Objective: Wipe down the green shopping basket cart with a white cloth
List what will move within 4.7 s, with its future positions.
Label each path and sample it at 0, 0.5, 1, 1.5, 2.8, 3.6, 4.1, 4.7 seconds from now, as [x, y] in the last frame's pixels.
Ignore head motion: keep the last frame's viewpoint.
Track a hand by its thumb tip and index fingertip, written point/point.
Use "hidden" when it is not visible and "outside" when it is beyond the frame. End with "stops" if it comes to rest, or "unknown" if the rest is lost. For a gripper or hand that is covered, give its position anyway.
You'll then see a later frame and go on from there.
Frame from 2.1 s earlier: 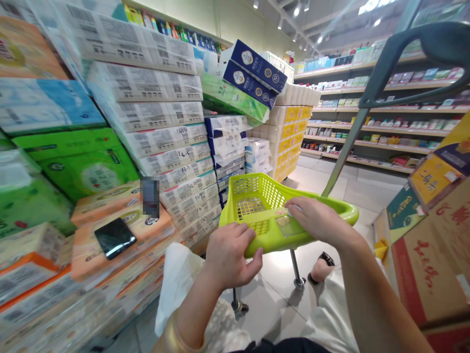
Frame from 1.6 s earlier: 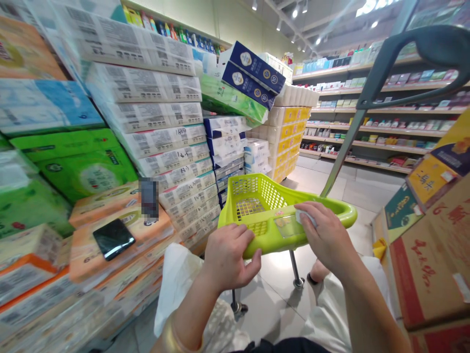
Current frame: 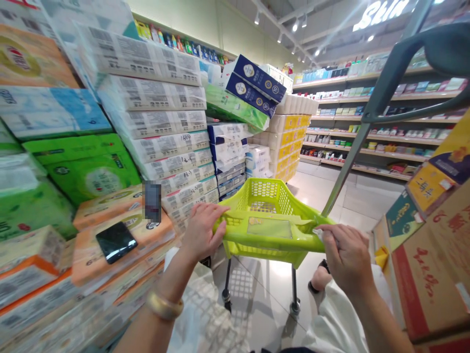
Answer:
green shopping basket cart: [266, 221] [266, 211] [264, 211] [269, 208] [264, 211] [302, 219] [296, 228] [288, 228]
white cloth: [318, 233] [316, 238] [314, 242] [302, 199] [287, 216] [341, 104] [281, 58] [255, 70]
left hand: [224, 223]/[231, 214] [279, 259]/[291, 236] [277, 258]/[285, 238] [288, 246]/[290, 210] [269, 242]/[274, 209] [298, 131]/[300, 99] [300, 123]/[303, 101] [282, 152]/[289, 111]
right hand: [326, 232]/[317, 233] [284, 247]/[275, 244] [319, 235]/[312, 230] [309, 182]/[294, 189] [283, 217]/[288, 200] [356, 67]/[337, 63] unknown

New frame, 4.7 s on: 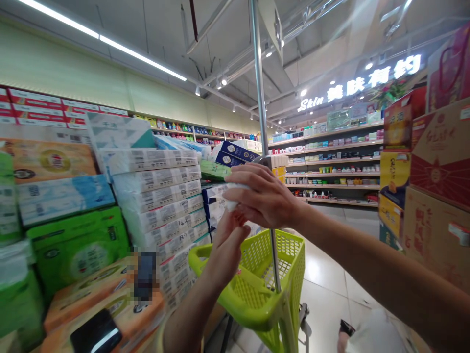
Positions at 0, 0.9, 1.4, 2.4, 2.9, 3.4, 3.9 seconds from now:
white cloth: [232, 198] [268, 200] [271, 218] [261, 227] [252, 220] [257, 251] [249, 263]
left hand: [251, 224]/[252, 201] [254, 220]/[253, 201] [250, 212]/[251, 204] [229, 214]/[229, 207] [226, 213]/[227, 207] [218, 213]/[218, 206] [192, 213]/[194, 208]
right hand: [238, 212]/[220, 206] [278, 211]/[267, 202] [267, 194]/[258, 206] [259, 215]/[253, 210] [256, 214]/[250, 205] [257, 246]/[253, 238] [244, 267]/[241, 261]

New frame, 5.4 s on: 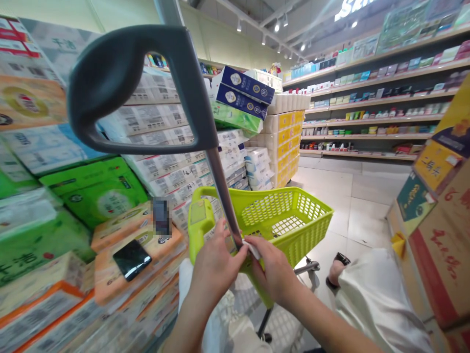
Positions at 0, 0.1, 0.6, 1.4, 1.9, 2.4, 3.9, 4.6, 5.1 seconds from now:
white cloth: [252, 249] [252, 249] [255, 250] [255, 247] [255, 246] [260, 244] [261, 241] [245, 241] [256, 238]
left hand: [244, 245]/[235, 224] [246, 248]/[238, 235] [247, 253]/[241, 242] [245, 253]/[239, 243] [239, 256]/[242, 244] [235, 253]/[239, 243] [231, 249]/[232, 246] [215, 239]/[214, 225] [248, 260]/[254, 231]
right hand: [256, 258]/[245, 238] [256, 261]/[244, 243] [258, 262]/[258, 233] [258, 254]/[249, 235] [256, 256]/[249, 236] [258, 251]/[250, 242] [259, 243]/[252, 237] [247, 243]/[241, 239] [257, 241]/[251, 236]

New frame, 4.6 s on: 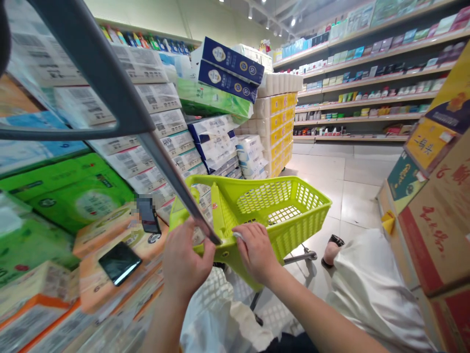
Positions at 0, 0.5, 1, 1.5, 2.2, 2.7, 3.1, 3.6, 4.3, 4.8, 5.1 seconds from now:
white cloth: [238, 235] [250, 231] [257, 233] [257, 246] [276, 235] [287, 230] [272, 238] [257, 260] [257, 271] [264, 255] [293, 235]
left hand: [203, 238]/[201, 222] [242, 255]/[246, 225] [243, 253]/[246, 228] [241, 260]/[243, 230] [239, 266]/[247, 232] [242, 264]/[249, 231] [243, 265]/[251, 232] stops
right hand: [240, 238]/[234, 233] [251, 234]/[245, 229] [257, 234]/[251, 229] [259, 253]/[253, 240] [276, 244]/[267, 238] [285, 237]/[280, 231] [275, 247]/[269, 245] [259, 259]/[252, 258] [261, 271]/[254, 268] [271, 254]/[263, 248] [293, 239]/[289, 232]

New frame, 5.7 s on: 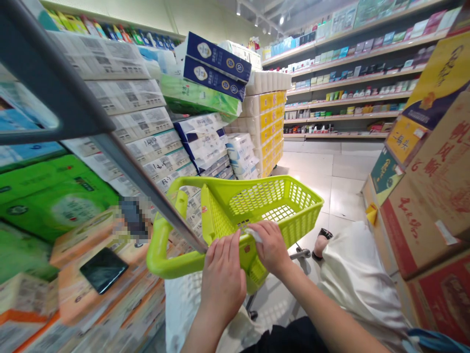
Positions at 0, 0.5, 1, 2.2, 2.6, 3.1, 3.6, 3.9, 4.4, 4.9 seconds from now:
white cloth: [254, 234] [251, 237] [256, 234] [251, 235] [266, 231] [268, 233] [265, 235] [244, 238] [247, 239] [263, 235]
left hand: [234, 266]/[240, 233] [234, 266]/[239, 234] [234, 265]/[238, 235] [227, 249]/[229, 232] [240, 249]/[241, 228] [241, 250]/[242, 229] [239, 250]/[237, 230] [238, 247]/[237, 233] [236, 248]/[236, 233] [236, 248]/[233, 232]
right hand: [256, 241]/[246, 229] [251, 243]/[244, 235] [255, 240]/[248, 234] [257, 238]/[248, 230] [268, 236]/[259, 228] [271, 237]/[262, 228] [268, 240]/[259, 231] [251, 241]/[241, 234] [253, 240]/[245, 234] [268, 239]/[258, 230]

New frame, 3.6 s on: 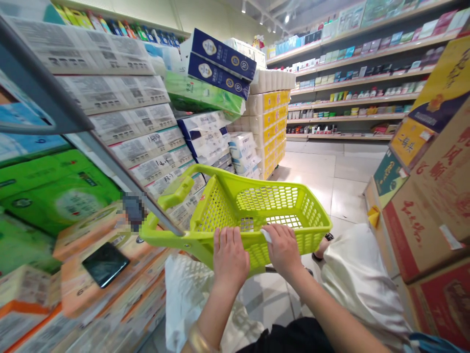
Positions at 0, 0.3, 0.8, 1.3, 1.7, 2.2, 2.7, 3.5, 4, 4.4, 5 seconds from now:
white cloth: [267, 234] [245, 237] [249, 237] [264, 234] [261, 233] [247, 232] [245, 228] [252, 232] [248, 231] [272, 226] [279, 230]
left hand: [240, 249]/[239, 229] [239, 245]/[239, 231] [238, 246]/[237, 231] [237, 246]/[234, 230] [236, 244]/[233, 227] [236, 242]/[233, 226] [235, 239]/[232, 224] [233, 240]/[231, 225] [234, 240]/[233, 225] stops
right hand: [270, 239]/[260, 230] [252, 239]/[242, 232] [254, 239]/[246, 232] [269, 238]/[259, 229] [266, 236]/[256, 228] [254, 234]/[246, 227] [253, 231]/[244, 225] [259, 235]/[249, 226] [254, 235]/[245, 227] [274, 231]/[266, 224] [281, 232]/[273, 224]

